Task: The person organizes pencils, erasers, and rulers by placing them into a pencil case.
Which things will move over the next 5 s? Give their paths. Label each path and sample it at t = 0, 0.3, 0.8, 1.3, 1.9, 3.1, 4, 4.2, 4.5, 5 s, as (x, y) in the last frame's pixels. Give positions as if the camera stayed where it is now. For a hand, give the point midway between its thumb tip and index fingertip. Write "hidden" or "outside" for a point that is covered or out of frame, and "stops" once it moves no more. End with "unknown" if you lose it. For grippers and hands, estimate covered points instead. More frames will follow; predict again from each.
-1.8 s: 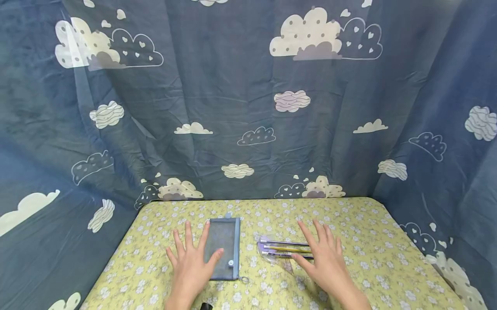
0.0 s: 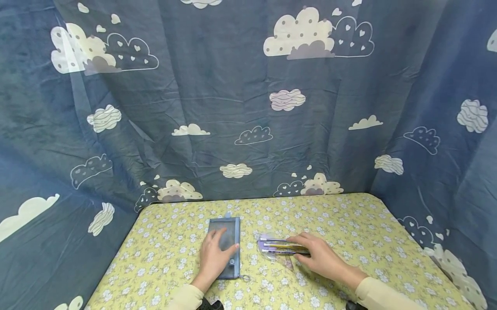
blue mesh pencil case: (224, 247) (223, 247) (223, 247) (223, 247) (224, 246) (224, 241) (222, 240) (222, 239) (225, 237) (226, 237)
left hand: (239, 234) (245, 237) (246, 241) (244, 241) (238, 235) (228, 225) stops

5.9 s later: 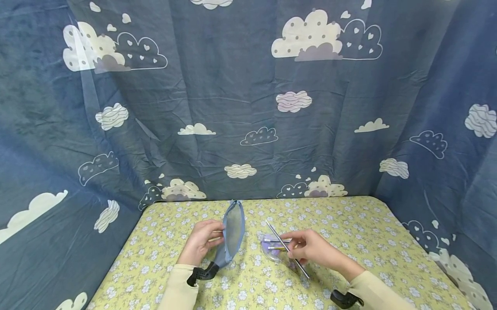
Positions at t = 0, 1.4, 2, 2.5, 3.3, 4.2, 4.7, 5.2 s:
dark blue pencil: (287, 250) (264, 236) (252, 231) (245, 227) (237, 222) (232, 224) (230, 226) (230, 229)
right hand: (290, 244) (268, 229) (258, 224) (251, 220) (243, 217) (238, 218) (236, 221) (235, 222)

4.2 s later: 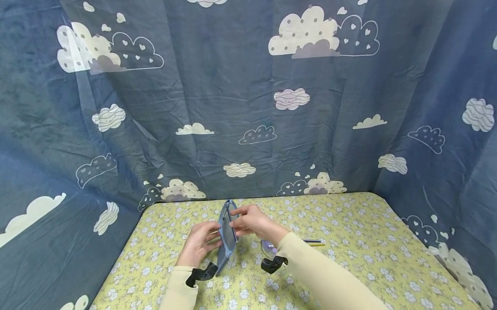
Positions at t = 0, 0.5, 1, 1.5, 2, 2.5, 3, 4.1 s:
right hand: (238, 217) (236, 220) (236, 222) (235, 222) (234, 222) (237, 221) (242, 216) (286, 223)

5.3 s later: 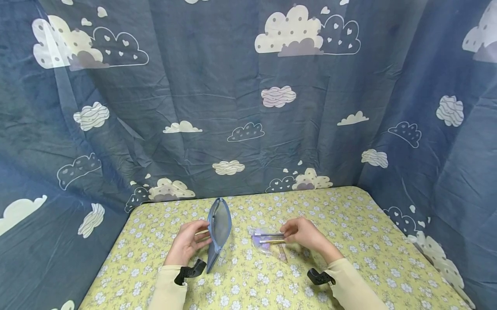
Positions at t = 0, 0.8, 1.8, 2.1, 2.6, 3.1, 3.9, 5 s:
yellow pencil: (283, 241) (285, 244) (285, 246) (285, 246) (285, 247) (282, 247) (272, 243) (249, 227)
right hand: (290, 235) (294, 239) (296, 244) (296, 245) (294, 246) (288, 245) (277, 238) (255, 223)

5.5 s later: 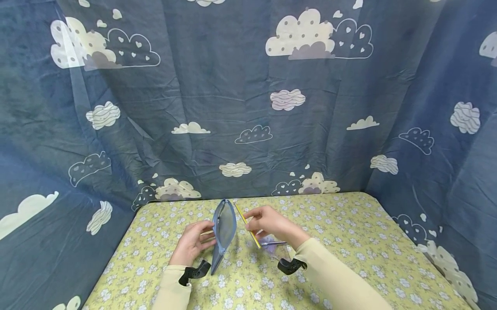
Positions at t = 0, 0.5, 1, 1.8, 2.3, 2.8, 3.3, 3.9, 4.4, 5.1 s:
yellow pencil: (247, 225) (240, 222) (234, 222) (227, 225) hidden hidden hidden hidden hidden hidden
right hand: (251, 221) (245, 219) (239, 219) (233, 221) (232, 222) (234, 221) (236, 219) (243, 218) (256, 218) (273, 222)

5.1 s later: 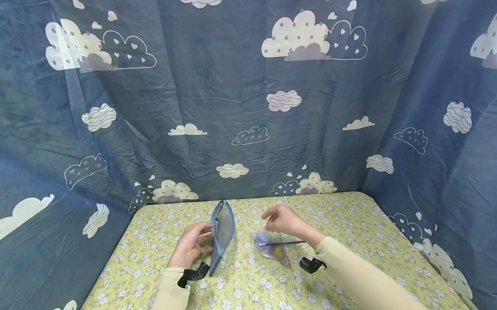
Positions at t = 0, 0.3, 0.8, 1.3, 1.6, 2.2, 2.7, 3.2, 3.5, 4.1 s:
right hand: (270, 222) (278, 226) (288, 231) (293, 237) stops

